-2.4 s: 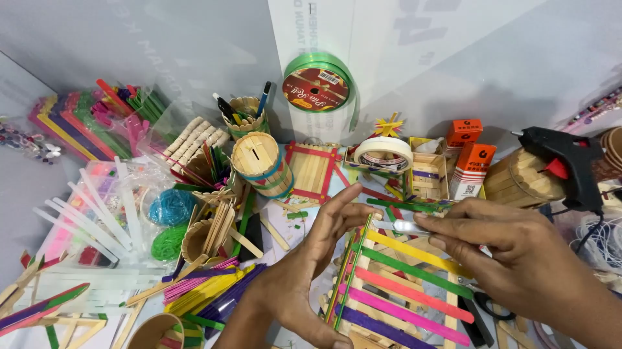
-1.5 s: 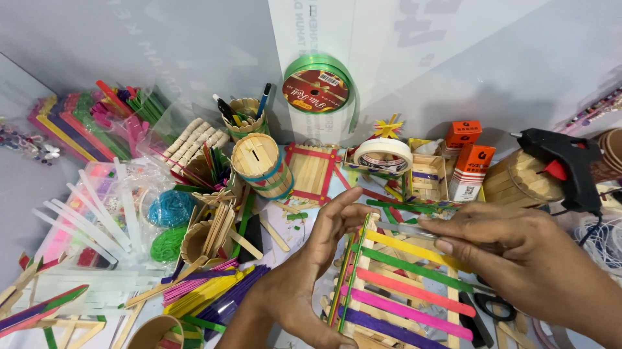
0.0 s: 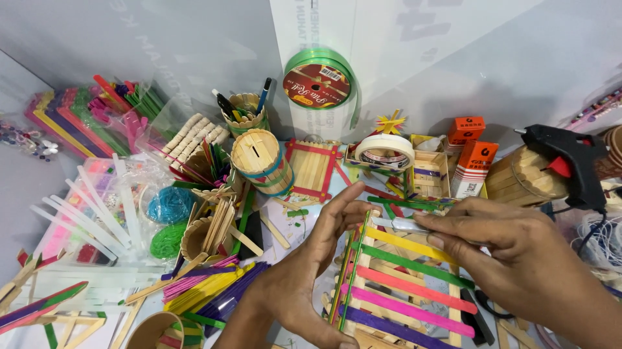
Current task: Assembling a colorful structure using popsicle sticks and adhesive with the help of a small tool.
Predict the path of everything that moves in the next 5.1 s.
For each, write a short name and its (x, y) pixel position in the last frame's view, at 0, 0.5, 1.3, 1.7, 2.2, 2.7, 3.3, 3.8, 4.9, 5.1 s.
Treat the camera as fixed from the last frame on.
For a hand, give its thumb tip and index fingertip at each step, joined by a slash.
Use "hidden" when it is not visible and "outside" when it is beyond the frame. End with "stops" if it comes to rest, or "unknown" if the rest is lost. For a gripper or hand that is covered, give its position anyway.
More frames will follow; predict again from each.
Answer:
small metal cutter blade: (406, 225) (410, 224) (419, 221) (418, 220) (415, 221) (413, 220) (415, 220) (420, 216) (420, 223) (424, 221)
left hand: (355, 228)/(357, 186) (335, 277)/(352, 183) (349, 335)/(356, 179) (350, 334)/(357, 180) (344, 334)/(358, 181) (347, 333)/(356, 180) (349, 338)/(357, 181) (347, 335)/(356, 180) (341, 279)/(353, 184) (338, 268)/(352, 184)
right hand: (441, 240)/(415, 214) (450, 243)/(417, 214) (451, 236)/(429, 213) (447, 233)/(425, 214) (443, 237)/(425, 212) (438, 235)/(418, 213) (441, 230)/(420, 212) (448, 228)/(433, 213) (446, 236)/(429, 217) (451, 231)/(432, 218)

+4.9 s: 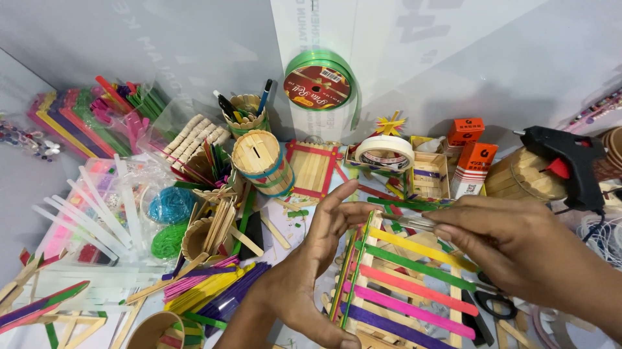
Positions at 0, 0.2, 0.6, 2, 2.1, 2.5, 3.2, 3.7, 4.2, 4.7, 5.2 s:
colorful popsicle stick structure: (402, 286) (401, 287) (397, 293) (399, 267) (399, 267) (398, 267) (399, 266) (400, 264) stops
small metal cutter blade: (418, 223) (422, 221) (425, 232) (394, 214) stops
left hand: (339, 278)/(352, 184) (337, 268)/(350, 184) (333, 240)/(345, 197) (384, 308)/(375, 193) (383, 308)/(374, 194) (377, 308)/(375, 195) (369, 313)/(371, 193) (360, 315)/(370, 194) (356, 319)/(372, 197) (352, 320)/(374, 199) (351, 316)/(373, 196)
right hand: (444, 235)/(427, 217) (449, 230)/(430, 217) (447, 248)/(420, 223) (425, 227)/(404, 208) (426, 225)/(404, 207) (429, 225)/(403, 207) (421, 228)/(399, 205) stops

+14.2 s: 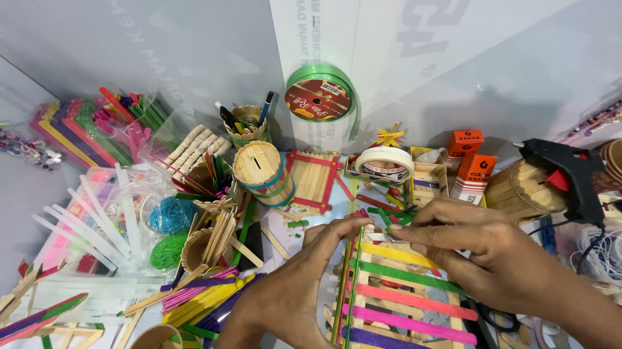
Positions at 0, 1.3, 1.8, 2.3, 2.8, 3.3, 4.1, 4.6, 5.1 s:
small metal cutter blade: (388, 237) (391, 237) (389, 235) (387, 235) (392, 235) (401, 231) stops
right hand: (422, 245)/(388, 230) (427, 248)/(390, 228) (425, 247)/(388, 227) (422, 244)/(385, 226) (430, 244)/(396, 229) (431, 247)/(405, 223) (423, 245)/(399, 222) (421, 241)/(394, 218) (423, 243)/(402, 219)

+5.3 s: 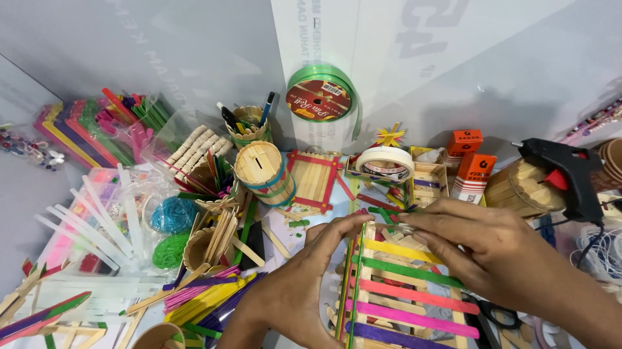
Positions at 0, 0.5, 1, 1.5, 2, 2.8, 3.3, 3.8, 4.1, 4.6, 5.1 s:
colorful popsicle stick structure: (405, 290) (404, 290) (405, 291) (405, 290) (414, 292) (414, 292) (414, 292) (414, 292) (414, 292) (414, 292) (426, 302)
small metal cutter blade: (399, 227) (396, 227) (396, 230) (412, 224) (409, 223) (429, 234) (421, 236) (442, 225) (473, 214) (471, 206) (475, 215)
left hand: outside/(365, 215) outside/(364, 214) outside/(365, 214) (354, 347)/(368, 210) (379, 269)/(373, 191) (331, 220)/(332, 191) (389, 245)/(386, 221) (374, 236)/(366, 232) (323, 208)/(328, 211) (357, 344)/(351, 181) outside/(383, 200)
right hand: (420, 243)/(405, 220) (420, 243)/(397, 218) (419, 235)/(390, 219) (433, 234)/(410, 216) (441, 240)/(413, 212) (450, 243)/(422, 223) (443, 253)/(422, 227) (468, 245)/(456, 214) (500, 229)/(480, 197) (503, 225)/(481, 195) (501, 230)/(476, 199)

